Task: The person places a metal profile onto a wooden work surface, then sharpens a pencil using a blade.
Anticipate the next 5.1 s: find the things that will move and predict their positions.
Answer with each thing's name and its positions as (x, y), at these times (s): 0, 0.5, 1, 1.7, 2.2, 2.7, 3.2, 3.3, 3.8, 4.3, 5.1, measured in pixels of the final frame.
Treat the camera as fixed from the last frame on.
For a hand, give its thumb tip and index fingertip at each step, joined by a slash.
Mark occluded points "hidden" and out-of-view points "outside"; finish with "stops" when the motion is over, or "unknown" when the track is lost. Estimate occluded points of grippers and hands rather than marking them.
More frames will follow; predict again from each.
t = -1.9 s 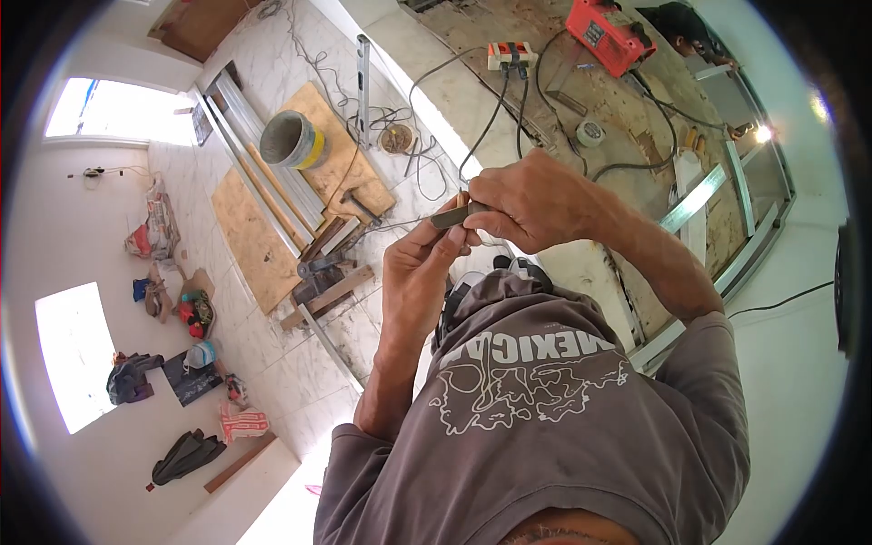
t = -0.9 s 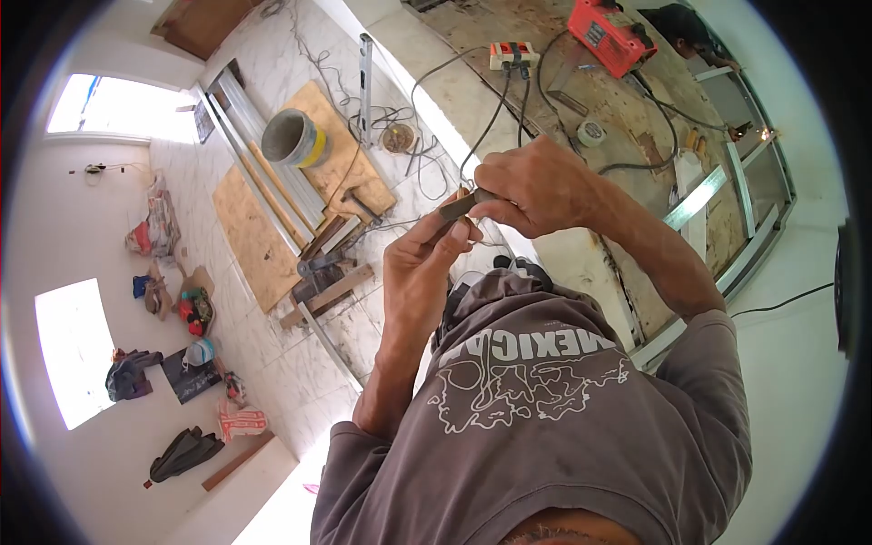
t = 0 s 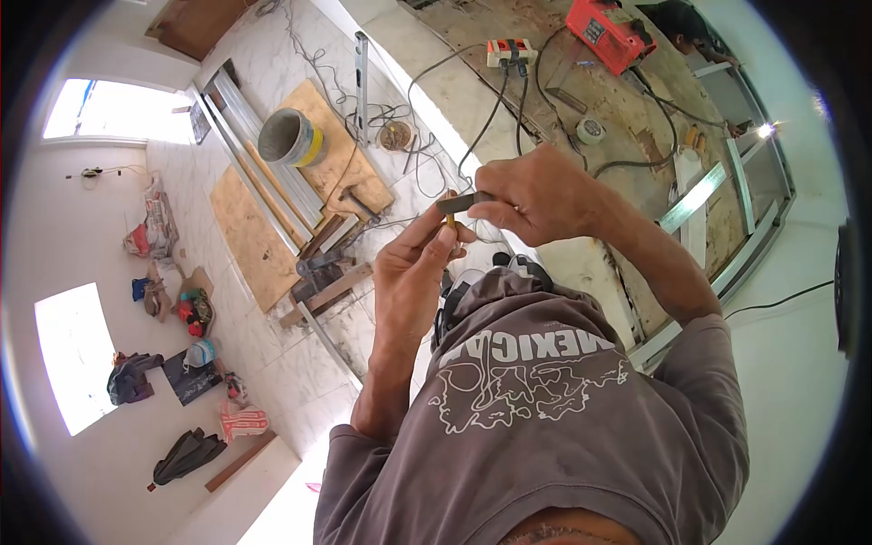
short yellow pencil: (451, 219) (451, 205) (457, 205) (461, 204) (460, 219) (458, 210) (454, 209) (452, 209) (449, 203) (442, 203) (441, 215)
dark flat blade: (458, 203) (445, 218) (454, 215) (455, 216) (465, 201) (458, 221) (455, 222) (454, 221) (449, 213) (440, 212) (438, 207)
left hand: (447, 230)/(450, 201) (451, 229)/(456, 201) (456, 228)/(460, 200) (461, 231)/(461, 199) (460, 238)/(455, 206) (462, 233)/(455, 200) (466, 230)/(448, 198) (464, 230)/(447, 198) (451, 223)/(446, 200) (440, 219)/(440, 201) (438, 221)/(454, 225)
right hand: (477, 213)/(500, 198) (462, 223)/(479, 208) (475, 221)/(498, 208) (473, 223)/(495, 212) (486, 209)/(507, 200) (477, 229)/(499, 214) (477, 231)/(500, 213) (476, 230)/(499, 211) (468, 222)/(490, 200) (459, 221)/(482, 198) (457, 213)/(483, 191)

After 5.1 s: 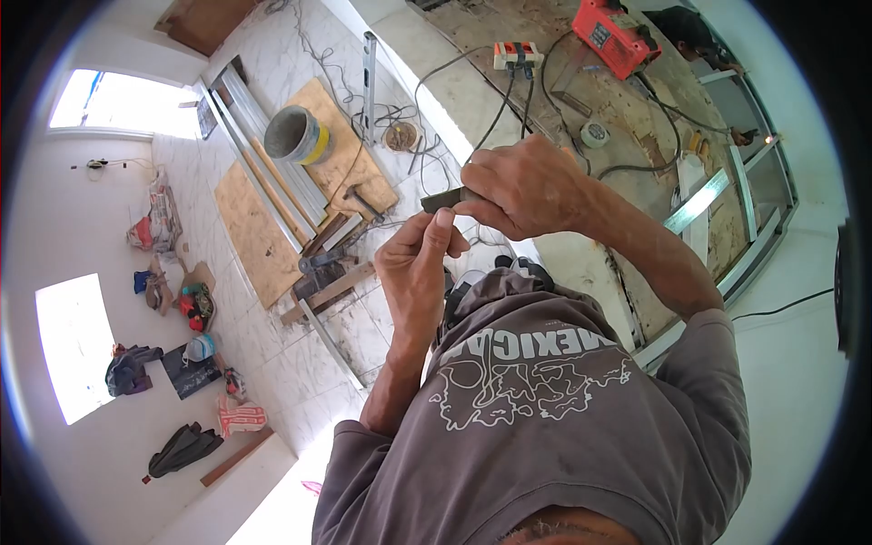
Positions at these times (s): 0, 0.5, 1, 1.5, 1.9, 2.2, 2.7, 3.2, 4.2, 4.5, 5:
short yellow pencil: (446, 208) (451, 198) (454, 196) (445, 206) (453, 201) (452, 208) (459, 196) (458, 195) (458, 201) (456, 214) (457, 211)
dark flat blade: (443, 200) (451, 209) (450, 210) (473, 156) (451, 215) (460, 166) (456, 207) (460, 203) (454, 213) (478, 164) (464, 200)
left hand: (443, 214)/(458, 219) (447, 212)/(448, 188) (451, 214)/(452, 188) (443, 222)/(446, 195) (448, 220)/(450, 193) (450, 227)/(454, 200) (455, 217)/(458, 192) (453, 215)/(458, 192) (457, 222)/(456, 196) (453, 227)/(457, 205) (456, 218)/(457, 197)
right hand: (461, 207)/(487, 186) (469, 219)/(488, 206) (461, 220)/(471, 194) (482, 169)/(506, 160) (460, 223)/(470, 205) (469, 176)/(493, 163) (466, 214)/(489, 201) (471, 211)/(492, 202) (467, 220)/(489, 210) (487, 174)/(514, 168) (474, 208)/(498, 197)

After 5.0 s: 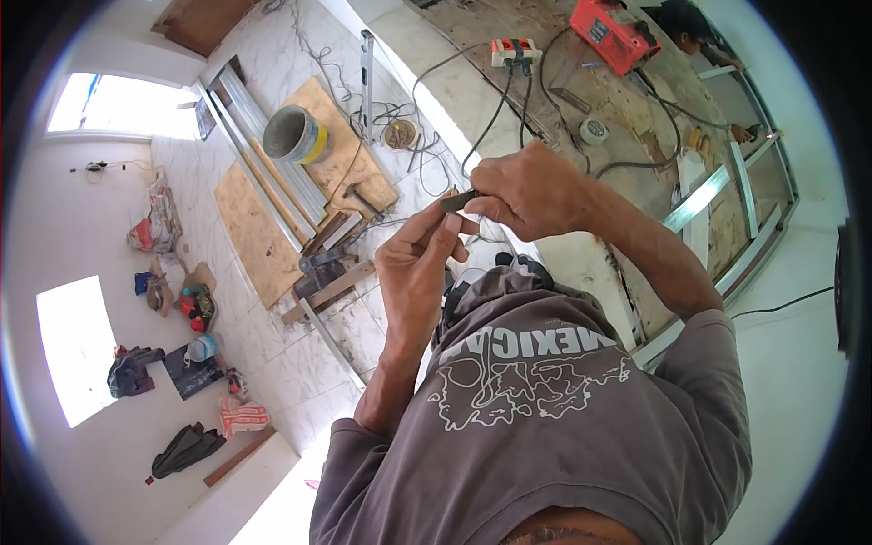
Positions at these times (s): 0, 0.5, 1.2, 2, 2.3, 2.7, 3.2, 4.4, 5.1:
dark flat blade: (461, 200) (463, 195) (453, 205) (453, 208) (467, 174) (450, 211) (471, 176) (453, 209) (454, 211)
right hand: (471, 209)/(495, 197) (476, 204)/(500, 195) (462, 214)/(486, 197) (464, 215)/(485, 199) (479, 180)/(505, 168) (462, 220)/(486, 211) (482, 189)/(509, 182) (465, 214)/(488, 203) (464, 218)/(479, 205)

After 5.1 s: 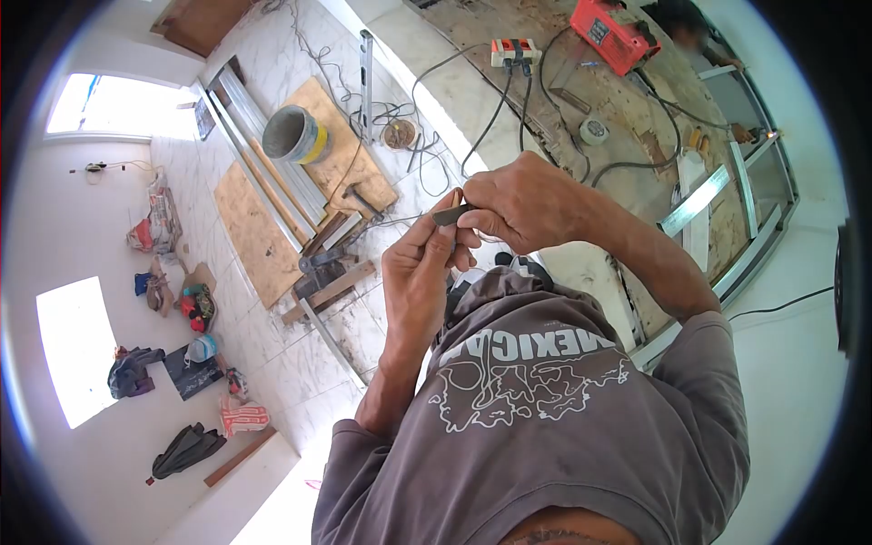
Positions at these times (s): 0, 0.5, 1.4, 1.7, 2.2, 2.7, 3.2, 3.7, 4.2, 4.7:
short yellow pencil: (454, 202) (456, 201) (456, 218) (455, 204) (454, 208) (443, 217) (452, 218) (455, 204) (445, 220) (453, 208)
dark flat blade: (454, 214) (456, 213) (461, 207) (455, 212) (453, 214) (476, 177) (461, 194) (453, 215) (489, 158) (450, 216)
left hand: (445, 221)/(457, 196) (446, 220)/(456, 191) (444, 219)/(457, 191) (444, 217)/(457, 190) (441, 221)/(456, 192) (434, 230)/(443, 201) (444, 230)/(454, 201) (449, 226)/(460, 201) (439, 231)/(447, 204) (443, 230)/(458, 221)
right hand: (463, 221)/(479, 208) (469, 219)/(484, 211) (474, 216)/(488, 208) (466, 218)/(477, 205) (463, 223)/(472, 212) (488, 191)/(510, 187) (474, 201)/(493, 188) (466, 224)/(481, 213) (491, 172)/(515, 167) (463, 223)/(490, 211)

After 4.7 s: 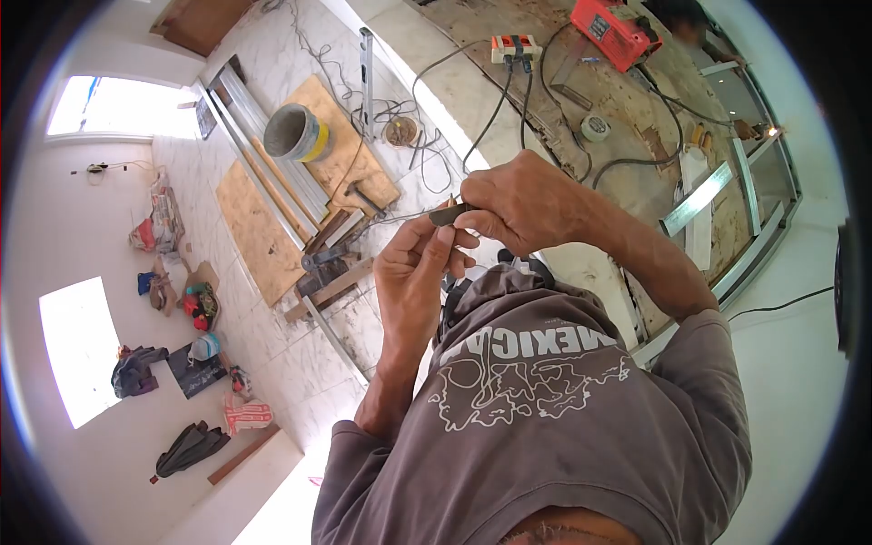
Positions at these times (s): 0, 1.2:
dark flat blade: (448, 215) (457, 200)
left hand: (441, 229)/(456, 220) (437, 221)/(450, 198)

